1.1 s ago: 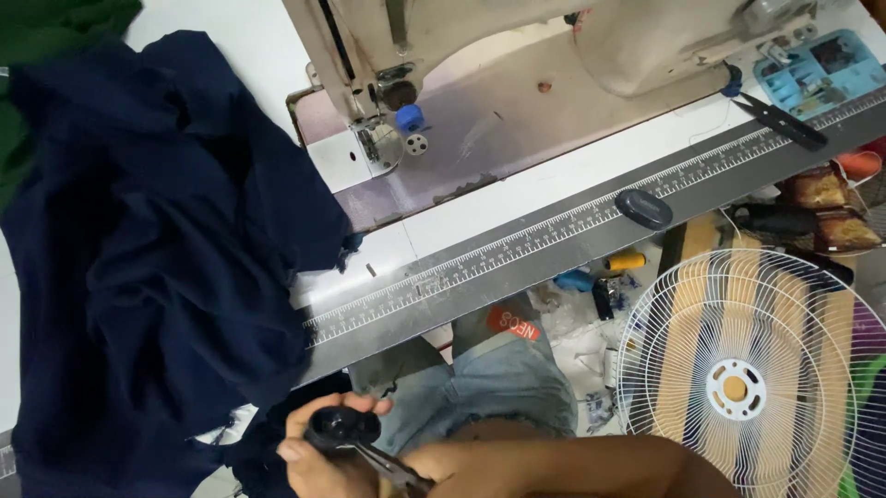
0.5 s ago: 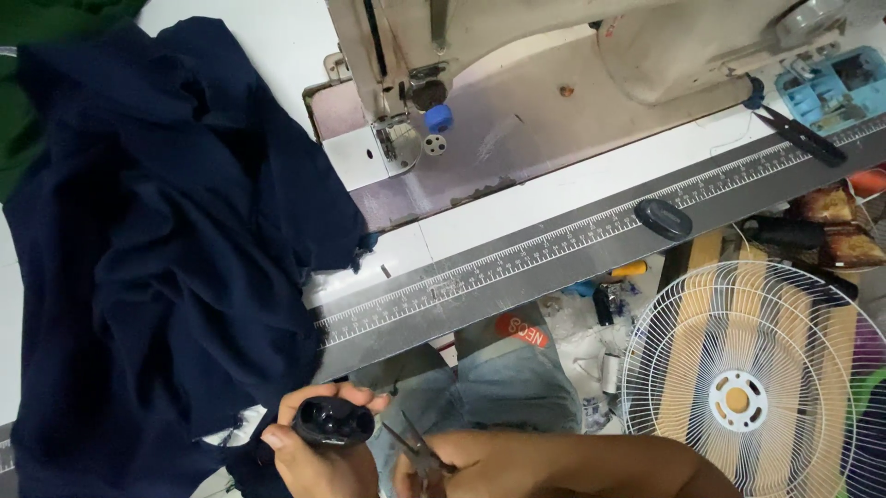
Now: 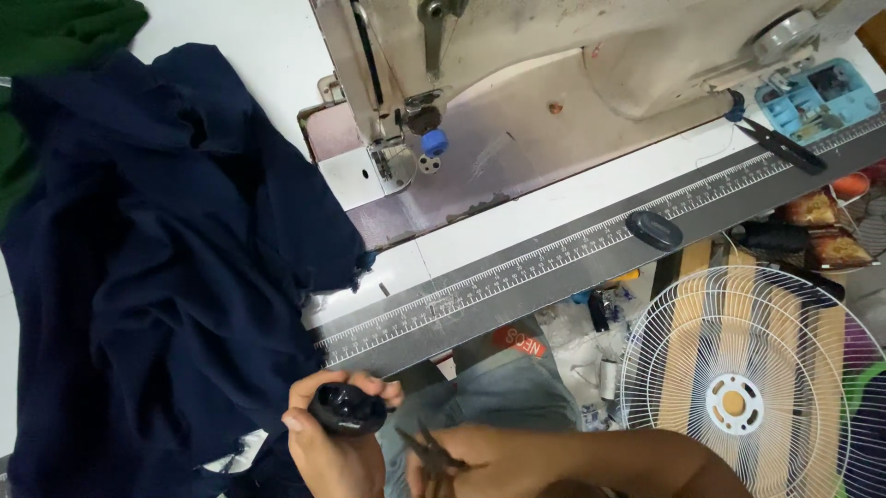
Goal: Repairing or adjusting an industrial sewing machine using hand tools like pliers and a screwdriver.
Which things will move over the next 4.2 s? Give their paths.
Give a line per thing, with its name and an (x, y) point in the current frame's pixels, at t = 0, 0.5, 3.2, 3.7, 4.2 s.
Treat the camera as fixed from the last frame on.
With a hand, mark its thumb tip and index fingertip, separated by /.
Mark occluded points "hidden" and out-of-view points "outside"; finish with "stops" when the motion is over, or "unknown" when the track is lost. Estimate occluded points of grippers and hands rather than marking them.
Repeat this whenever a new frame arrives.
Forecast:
black earbud charging case: (347, 409) (360, 399) (461, 298) (617, 303) (754, 308)
yellow-handled needle-nose pliers: (435, 458) (432, 417) (547, 189) (558, 187) (558, 187)
left hand: (290, 420)/(340, 382) (349, 422)/(373, 365) (452, 290)/(460, 272) unknown
right hand: (426, 489)/(418, 491) (425, 441)/(405, 449) (525, 191)/(563, 178) (528, 265)/(522, 243) (736, 318)/(766, 295)

